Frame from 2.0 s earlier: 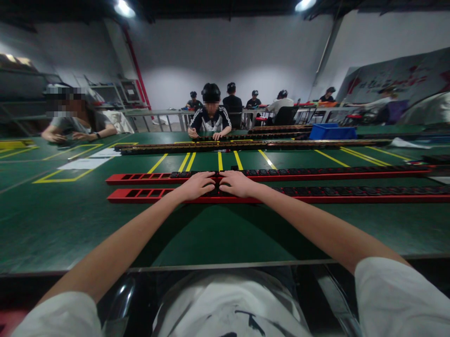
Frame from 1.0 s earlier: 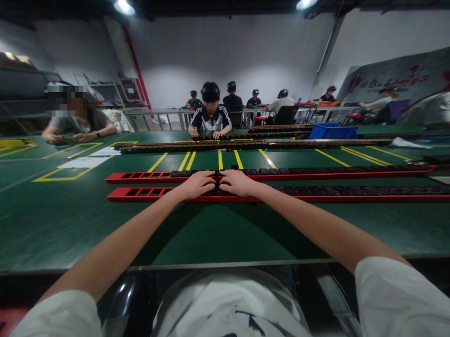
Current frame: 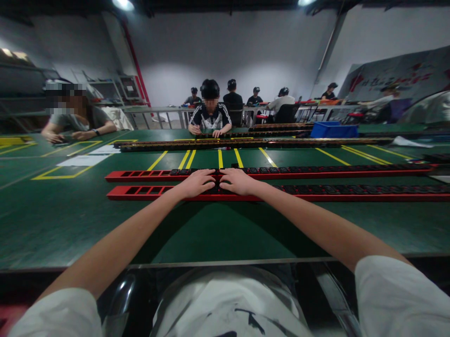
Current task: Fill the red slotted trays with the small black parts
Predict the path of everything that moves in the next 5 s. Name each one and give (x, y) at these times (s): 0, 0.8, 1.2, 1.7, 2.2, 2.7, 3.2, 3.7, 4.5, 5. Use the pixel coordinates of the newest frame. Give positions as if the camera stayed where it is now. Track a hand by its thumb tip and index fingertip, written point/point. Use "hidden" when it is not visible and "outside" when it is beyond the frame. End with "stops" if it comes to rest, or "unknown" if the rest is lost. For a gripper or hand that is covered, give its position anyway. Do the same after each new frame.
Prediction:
left hand: (215, 184)/(216, 183) (215, 184)/(216, 184) (215, 184)/(216, 183) (215, 184)/(216, 183) (215, 187)/(216, 184) (214, 187)/(217, 183) (218, 188)/(219, 190) (222, 188)/(219, 191) (223, 188)/(219, 191) (224, 198)/(219, 188)

